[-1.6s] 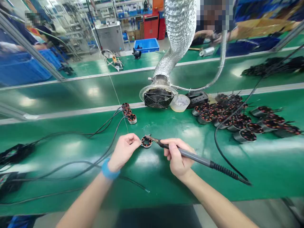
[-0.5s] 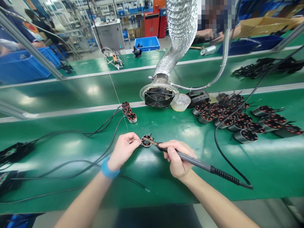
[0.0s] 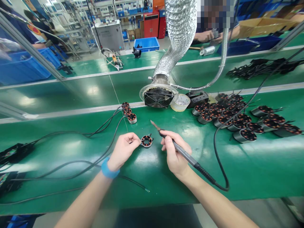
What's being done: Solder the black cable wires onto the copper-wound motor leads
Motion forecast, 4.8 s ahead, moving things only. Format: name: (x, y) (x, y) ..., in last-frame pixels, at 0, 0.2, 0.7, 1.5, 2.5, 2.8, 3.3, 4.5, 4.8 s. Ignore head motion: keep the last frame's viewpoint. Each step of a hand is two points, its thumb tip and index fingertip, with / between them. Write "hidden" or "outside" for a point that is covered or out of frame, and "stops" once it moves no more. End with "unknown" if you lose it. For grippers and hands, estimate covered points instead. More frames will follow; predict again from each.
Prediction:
soldering iron: (177, 146) (168, 142) (159, 138) (155, 141) (181, 148) (183, 153) (181, 149) (184, 148) (157, 143)
right hand: (168, 138)/(161, 133) (161, 136)/(156, 128) (151, 146)/(151, 127) (150, 141)/(144, 132) (165, 139)/(161, 137) (167, 147)/(162, 148) (165, 143)/(160, 146) (168, 141)/(163, 142) (151, 142)/(146, 135)

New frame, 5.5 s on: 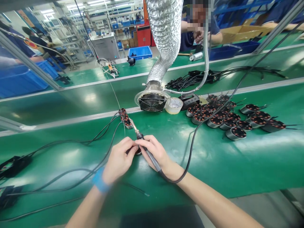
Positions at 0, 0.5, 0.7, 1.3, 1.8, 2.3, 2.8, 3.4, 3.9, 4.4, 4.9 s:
soldering iron: (146, 149) (159, 143) (173, 146) (172, 152) (174, 151) (153, 146) (148, 142) stops
copper-wound motor stator: (138, 149) (138, 149) (138, 149) (138, 149) (138, 149) (137, 149) (142, 144) (144, 143) stops
black cable with fan frame: (69, 171) (67, 171) (67, 170) (67, 170) (68, 170) (66, 171) (63, 176) (122, 172) (124, 172) stops
left hand: (137, 146)/(139, 150) (137, 144)/(138, 147) (137, 143)/(139, 146) (136, 143)/(138, 146) (136, 143)/(138, 146) (136, 143)/(138, 147) (133, 140)/(132, 145) (148, 139)/(141, 143) (143, 145)/(138, 147) (145, 141)/(140, 144) (146, 147)/(134, 143)
right hand: (143, 149)/(135, 142) (151, 138)/(147, 133) (159, 140)/(155, 141) (158, 147)/(154, 150) (160, 145)/(155, 148) (143, 150)/(143, 136) (144, 150)/(139, 135) (149, 147)/(141, 137) stops

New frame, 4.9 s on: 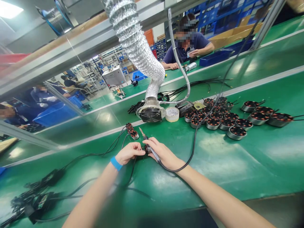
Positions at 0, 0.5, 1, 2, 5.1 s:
copper-wound motor stator: (146, 150) (147, 149) (147, 148) (146, 149) (143, 141)

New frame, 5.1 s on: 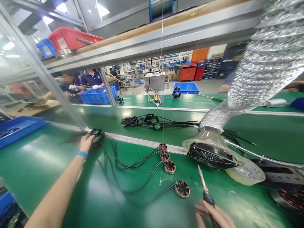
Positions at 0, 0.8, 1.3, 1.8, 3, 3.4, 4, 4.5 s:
soldering iron: hidden hidden (209, 214) hidden outside outside outside outside
black cable with fan frame: hidden hidden (121, 222) (121, 222) (126, 202) (127, 206) (131, 202) (135, 222)
bundle of black fan frames with cables: (151, 121) (147, 121) (120, 120) (55, 165) (50, 188) stops

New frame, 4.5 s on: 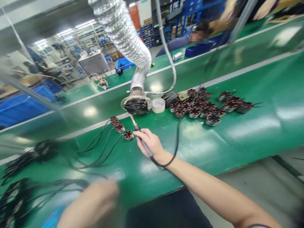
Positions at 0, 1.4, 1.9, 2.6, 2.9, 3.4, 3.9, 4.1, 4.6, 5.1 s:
soldering iron: (142, 138) (162, 130) (160, 140) (141, 139) (145, 137) (146, 138) (148, 136) stops
copper-wound motor stator: (129, 135) (126, 132) (122, 131) stops
copper-wound motor stator: hidden hidden (147, 142) (135, 145) (138, 144) (138, 145) (143, 143) (141, 143) (138, 143) (137, 144)
black cable with fan frame: (97, 165) (93, 166) (91, 167) (91, 167) hidden hidden hidden hidden hidden hidden
left hand: (114, 198)/(117, 199) (133, 137)/(132, 132) (130, 141)/(132, 140) (132, 138)/(134, 139) (131, 141)/(129, 146) (134, 135)/(134, 140) (146, 136)/(144, 142) (146, 138)/(143, 144) (140, 136)/(137, 142) (142, 137)/(137, 143)
right hand: (140, 138)/(134, 133) (163, 133)/(155, 129) (150, 145)/(150, 136) (134, 153)/(133, 138) (140, 151)/(138, 136) (138, 153)/(139, 135) (139, 150)/(142, 131) stops

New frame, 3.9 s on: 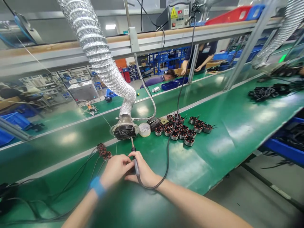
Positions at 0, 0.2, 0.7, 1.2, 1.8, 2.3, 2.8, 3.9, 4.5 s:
soldering iron: (135, 162) (136, 162) (134, 162) (134, 161) (134, 162) (131, 164) (133, 162) (130, 164) (123, 163)
copper-wound motor stator: (130, 171) (129, 171) (125, 171) (124, 172) (125, 172) (128, 171) (127, 169) (121, 172) (119, 170)
left hand: (133, 162)/(131, 170) (134, 165)/(131, 172) (128, 163)/(124, 171) (129, 164)/(125, 172) (127, 171)/(124, 175) (126, 168)/(125, 174) (121, 168)/(119, 176) (111, 194)/(112, 199) (110, 175)/(112, 178)
right hand: (126, 181)/(129, 157) (127, 181)/(129, 157) (125, 182)/(128, 158) (125, 180)/(128, 158) (125, 182)/(127, 159) (125, 184)/(125, 162) (125, 182)/(126, 160) (123, 179)/(123, 161) (116, 171)/(114, 163)

